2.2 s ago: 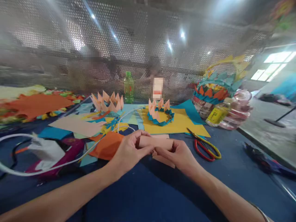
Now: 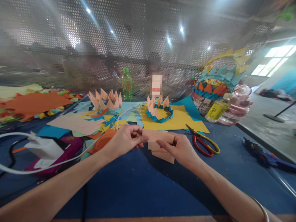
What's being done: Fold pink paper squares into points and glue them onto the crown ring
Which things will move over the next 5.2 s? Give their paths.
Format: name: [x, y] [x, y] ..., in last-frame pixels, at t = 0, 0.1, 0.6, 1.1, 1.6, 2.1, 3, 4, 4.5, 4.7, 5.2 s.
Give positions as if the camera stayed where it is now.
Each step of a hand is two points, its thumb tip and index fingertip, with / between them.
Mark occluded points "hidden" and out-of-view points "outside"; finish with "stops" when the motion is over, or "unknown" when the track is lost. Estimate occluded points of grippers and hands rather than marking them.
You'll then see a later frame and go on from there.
pink paper square: [156, 136] [156, 136] [155, 140] [149, 134] [151, 137] [156, 134] [155, 130] [155, 131] [153, 136] [154, 137] [152, 135]
left hand: [162, 138]/[153, 139] [162, 135]/[154, 136] [166, 148]/[161, 145] [161, 139]/[155, 141] [163, 145]/[159, 146] [160, 138]/[152, 144] [157, 132]/[151, 135] [157, 133]/[158, 131] [163, 139]/[163, 139] [162, 139]/[159, 139] [165, 138]/[167, 136]
right hand: [168, 140]/[171, 147] [168, 139]/[170, 145] [165, 145]/[165, 148] [169, 138]/[173, 146] [166, 142]/[170, 145] [171, 137]/[178, 143] [176, 134]/[176, 139] [176, 134]/[175, 138] [176, 136]/[171, 126] [169, 142]/[166, 135] [166, 145]/[164, 145]

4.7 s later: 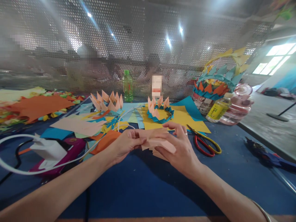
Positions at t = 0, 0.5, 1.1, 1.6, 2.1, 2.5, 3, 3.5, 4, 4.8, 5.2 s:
pink paper square: [155, 138] [154, 135] [156, 138] [155, 133] [157, 132] [158, 134] [160, 135] [162, 135] [162, 136] [160, 131] [161, 128]
left hand: [163, 139]/[160, 139] [166, 139]/[167, 137] [168, 146]/[169, 134] [169, 143]/[168, 137] [166, 139]/[165, 134] [167, 141]/[166, 138] [168, 142]/[169, 141] [168, 142]/[169, 141] [169, 141]/[166, 145] [165, 138]/[160, 143] [168, 142]/[166, 145]
right hand: [170, 143]/[167, 136] [167, 145]/[165, 146] [167, 142]/[171, 146] [166, 142]/[170, 147] [167, 140]/[168, 135] [164, 142]/[161, 143] [164, 142]/[163, 144] [165, 142]/[164, 145] [165, 143]/[163, 147] [169, 139]/[170, 148] [168, 140]/[164, 140]

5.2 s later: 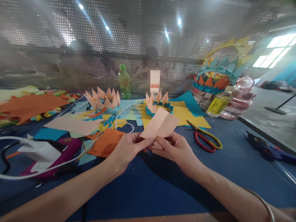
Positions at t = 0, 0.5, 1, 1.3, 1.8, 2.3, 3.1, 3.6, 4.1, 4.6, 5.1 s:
pink paper square: [159, 125] [161, 123] [153, 123] [151, 124] [151, 127] [152, 128] [152, 129] [153, 130] stops
left hand: [167, 139]/[165, 143] [155, 137]/[169, 128] [163, 138]/[166, 140] [165, 138]/[163, 139] [164, 140]/[160, 140] [165, 141]/[161, 141] [164, 141]/[158, 144] [164, 142]/[159, 142] [164, 133]/[152, 119] [164, 134]/[163, 143] [166, 140]/[162, 146]
right hand: [167, 138]/[163, 138] [171, 135]/[172, 138] [168, 137]/[171, 140] [165, 141]/[170, 142] [163, 144]/[168, 144] [162, 145]/[168, 143] [162, 147]/[168, 142] [161, 150]/[166, 140] [163, 146]/[166, 135] [163, 145]/[167, 137] [161, 148]/[165, 137]

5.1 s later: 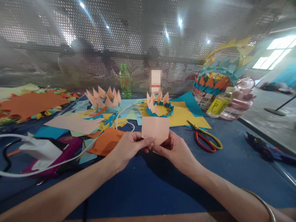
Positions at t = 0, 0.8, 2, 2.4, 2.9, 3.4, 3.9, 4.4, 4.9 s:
left hand: [167, 140]/[163, 145] [161, 130]/[157, 121] [167, 140]/[165, 142] [166, 141]/[164, 143] [165, 141]/[163, 143] [164, 141]/[162, 142] [165, 143]/[163, 144] [168, 140]/[156, 123] [169, 139]/[165, 133]
right hand: [161, 148]/[166, 137] [165, 142]/[167, 135] [166, 140]/[167, 133] [166, 141]/[167, 135] [166, 140]/[167, 137] [166, 145]/[167, 134] [164, 148]/[166, 135] [164, 147]/[169, 134] [165, 143]/[170, 132]

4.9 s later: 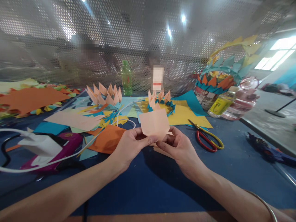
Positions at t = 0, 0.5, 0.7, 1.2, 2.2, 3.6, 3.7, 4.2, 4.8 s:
pink paper square: [155, 125] [155, 125] [155, 125] [158, 124] [156, 127] [158, 137] stops
left hand: [171, 137]/[167, 132] [170, 138]/[167, 133] [168, 137]/[167, 134] [163, 130]/[167, 137] [171, 141]/[168, 142] [167, 139]/[167, 142] [169, 141]/[169, 142] [167, 141]/[164, 146] [170, 144]/[168, 145]
right hand: [167, 141]/[172, 131] [167, 142]/[171, 131] [167, 143]/[171, 132] [168, 142]/[174, 132] [170, 135]/[170, 141] [167, 141]/[178, 144] [168, 140]/[176, 142] [166, 142]/[182, 147] [166, 141]/[180, 147]

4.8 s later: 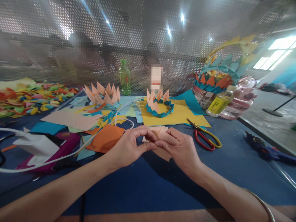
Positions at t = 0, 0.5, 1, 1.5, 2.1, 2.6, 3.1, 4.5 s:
pink paper square: [157, 136] [157, 136] [158, 136] [160, 137] [161, 135] [156, 137] [155, 131] [150, 127]
left hand: [167, 144]/[166, 144] [167, 143]/[163, 144] [166, 142]/[160, 144] [162, 136]/[158, 133] [165, 130]/[165, 134] [164, 132]/[162, 136] [169, 141]/[165, 142] [160, 140]/[167, 140]
right hand: [164, 141]/[178, 146] [164, 141]/[178, 146] [165, 139]/[180, 146] [170, 133]/[181, 139] [175, 127]/[174, 135] [168, 135]/[171, 139] [170, 132]/[173, 137] [171, 130]/[177, 134]

